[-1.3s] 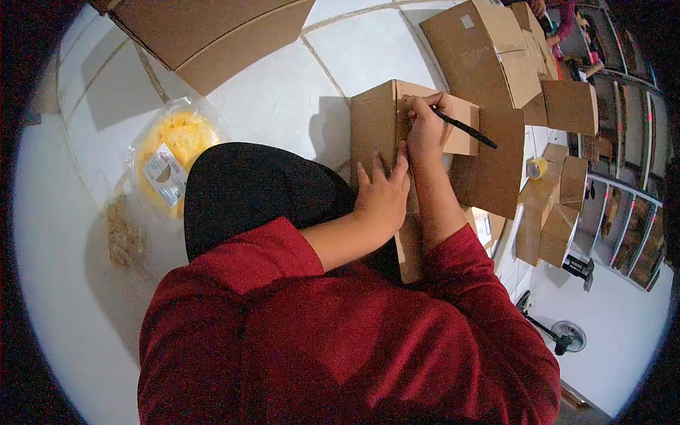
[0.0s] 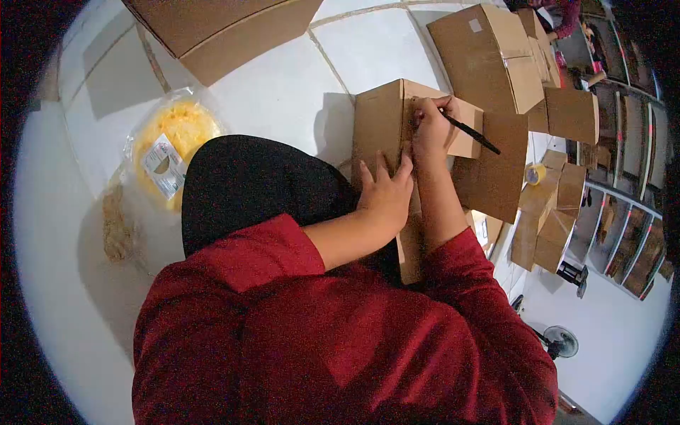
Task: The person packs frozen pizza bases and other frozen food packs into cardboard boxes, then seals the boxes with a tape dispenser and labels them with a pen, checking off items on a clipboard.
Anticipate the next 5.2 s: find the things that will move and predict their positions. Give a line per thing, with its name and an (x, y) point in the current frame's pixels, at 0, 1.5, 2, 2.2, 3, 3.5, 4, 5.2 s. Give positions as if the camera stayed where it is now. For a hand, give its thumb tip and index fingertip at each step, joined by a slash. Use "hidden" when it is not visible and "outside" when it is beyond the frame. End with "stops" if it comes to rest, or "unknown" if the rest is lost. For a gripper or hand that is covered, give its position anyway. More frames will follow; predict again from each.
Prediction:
black pen: (467, 130) (474, 128) (476, 126) (473, 128) (480, 180) (481, 195) (516, 221) (603, 273)
small cardboard box: (427, 159) (428, 157) (429, 157) (429, 157) (475, 188) (476, 174) (450, 164) (461, 177)
pale pizza base pack: hidden hidden hidden hidden (485, 189) (485, 189) (500, 201) (593, 248)
left hand: (402, 195)/(400, 168) (403, 191)/(404, 163) (404, 193)/(406, 162) (404, 192)/(406, 162) (449, 114)/(480, 102) (472, 181)/(474, 165) (399, 176)/(401, 153) (464, 158)/(456, 96)
right hand: (421, 101)/(428, 111) (429, 96)/(435, 106) (435, 98)/(439, 106) (431, 99)/(437, 107) (516, 211)/(519, 207) (480, 196)/(478, 204) (506, 214)/(502, 208) (601, 255)/(599, 232)

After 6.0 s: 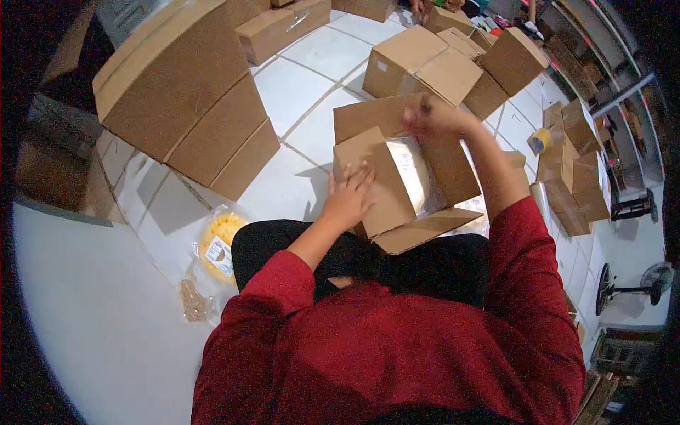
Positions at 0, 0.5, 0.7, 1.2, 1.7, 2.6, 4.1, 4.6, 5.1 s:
black pen: (458, 178) (390, 188) (399, 76) (377, 150) (378, 157) (378, 156) (381, 156) stops
small cardboard box: (402, 175) (398, 187) (387, 186) (377, 188) (371, 189) stops
left hand: (372, 198)/(368, 169) (364, 199)/(355, 165) (365, 202)/(357, 176) (358, 209)/(352, 188) (360, 211)/(352, 193) (359, 209)/(352, 193) (359, 209)/(352, 190) (354, 207)/(354, 189) (355, 207)/(352, 185)
right hand: (410, 122)/(407, 117) (394, 171)/(395, 168) (379, 67)/(367, 84) (346, 150)/(354, 150) (346, 156)/(353, 157) (347, 154)/(351, 155) (351, 154)/(356, 157) (353, 153)/(358, 157) (356, 147)/(363, 147)

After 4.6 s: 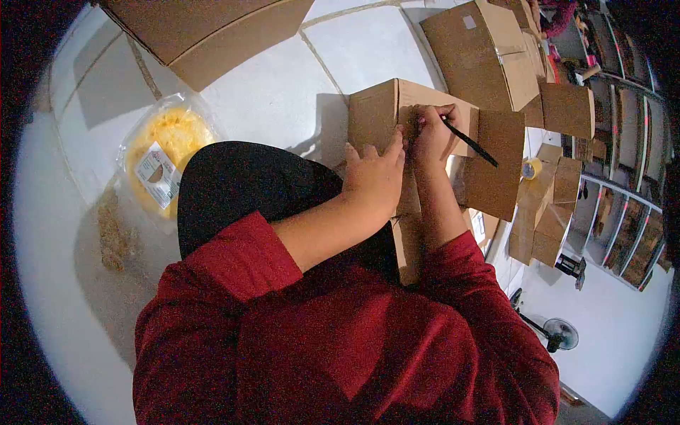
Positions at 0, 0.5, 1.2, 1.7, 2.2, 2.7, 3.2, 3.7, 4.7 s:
small cardboard box: (423, 163) (425, 164) (438, 172) (437, 172) (433, 171) (430, 167) (429, 164) stops
right hand: (423, 106)/(428, 115) (437, 105)/(445, 110) (448, 108)/(454, 113) (448, 111)/(454, 118) (443, 104)/(450, 103) (420, 111)/(429, 119) stops

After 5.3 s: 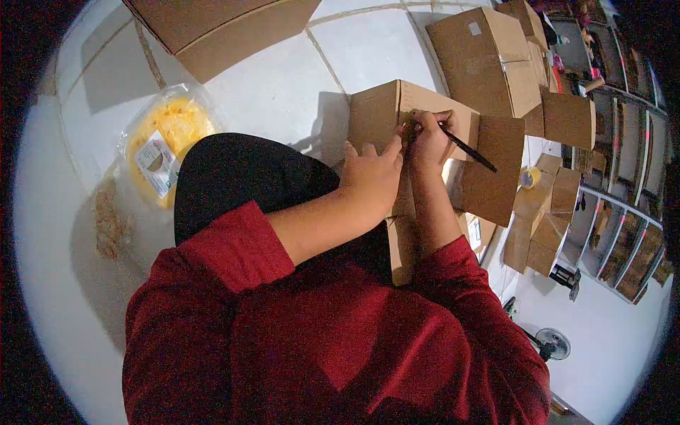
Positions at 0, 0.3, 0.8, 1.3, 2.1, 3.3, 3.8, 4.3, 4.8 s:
black pen: (462, 146) (460, 144) (463, 145) (464, 144) hidden (426, 241) (532, 265) (505, 221) (455, 204)
small cardboard box: (423, 165) (422, 164) (424, 165) (422, 166) (442, 166) (473, 198) (510, 230) (510, 230) (488, 200)
yellow pizza pack: (167, 147) (167, 147) (167, 147) (167, 147) (163, 143) (135, 150) (507, 210) (432, 145) (392, 125)
left hand: (390, 172)/(394, 154) (387, 176)/(392, 155) (389, 173)/(394, 152) (390, 180)/(394, 152) (150, 179)/(113, 187) (120, 184)/(89, 170) (536, 361)/(506, 262) (419, 206)/(420, 152) (422, 153)/(432, 130)
right hand: (422, 113)/(425, 117) (418, 111)/(428, 122) (426, 110)/(433, 121) (429, 112)/(436, 117) (480, 125)/(508, 91) (425, 248)/(430, 205) (544, 254)/(537, 237) (511, 218)/(513, 203) (466, 213)/(469, 194)

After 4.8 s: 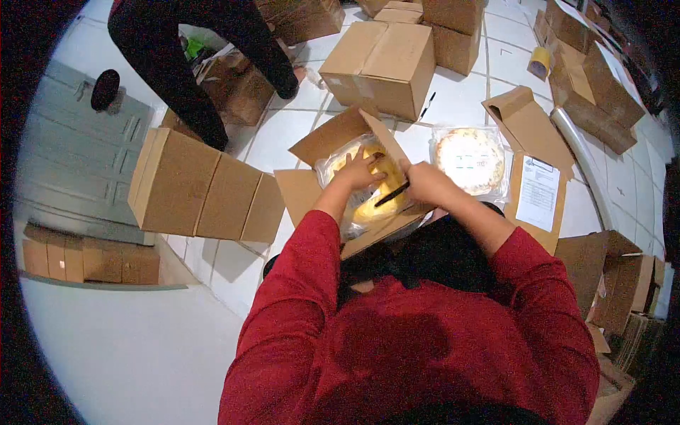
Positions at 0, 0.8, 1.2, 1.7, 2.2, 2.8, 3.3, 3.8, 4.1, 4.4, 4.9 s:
black pen: (393, 193) (435, 213) (413, 173) (404, 170) (506, 144) (538, 237) (524, 255) hidden hidden hidden hidden
small cardboard box: (356, 183) (368, 191) (370, 185) (371, 185) (378, 184) (387, 192) (365, 189) (355, 190) stops
green and yellow tape dispenser: hidden hidden hidden hidden hidden (500, 288) (474, 225) (413, 123) (357, 137) (364, 140) (373, 163)
left hand: (380, 182)/(379, 161) (369, 213)/(380, 197) (357, 189)/(365, 184) (376, 189)/(362, 163) (382, 201)/(370, 172) (383, 200)/(371, 176) (380, 200)/(365, 179) (391, 210)/(367, 177) (391, 225)/(369, 180) stops
right hand: (407, 189)/(405, 175) (440, 220)/(436, 197) (407, 201)/(418, 193) (407, 188)/(418, 187) (501, 165)/(501, 166) (544, 248)/(543, 253) (514, 275)/(517, 270) (420, 128)/(416, 119) (364, 136)/(359, 130) (372, 140)/(363, 127) (374, 178)/(372, 148)

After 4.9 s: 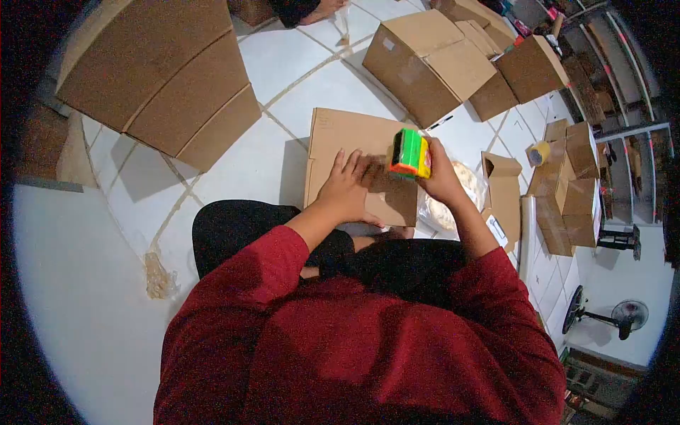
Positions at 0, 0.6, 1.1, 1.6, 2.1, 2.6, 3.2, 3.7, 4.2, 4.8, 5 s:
small cardboard box: (361, 168) (360, 168) (360, 168) (360, 168) (363, 170) (369, 171) (373, 176) (378, 178) (382, 179) (365, 152) hidden
green and yellow tape dispenser: (410, 155) (407, 157) (369, 156) (336, 156) (340, 158) (345, 158) (353, 163) (436, 178) (447, 181) (402, 168) (405, 171)
left hand: (381, 224)/(373, 164) (388, 148)/(390, 147) (299, 146)/(303, 149) (282, 145)/(289, 154) (308, 170)/(305, 163) (307, 157)/(314, 172) (366, 117)/(350, 123) (363, 117)/(348, 122) (364, 116)/(349, 121) (372, 137)/(374, 112) unknown
right hand: (403, 171)/(416, 139) (404, 172)/(414, 139) (394, 167)/(361, 135) (352, 163)/(324, 136) (354, 167)/(329, 142) (352, 165)/(335, 140) (358, 164)/(340, 146) (455, 185)/(428, 163) (463, 187)/(442, 167) (418, 178)/(400, 154) (422, 181)/(405, 159)

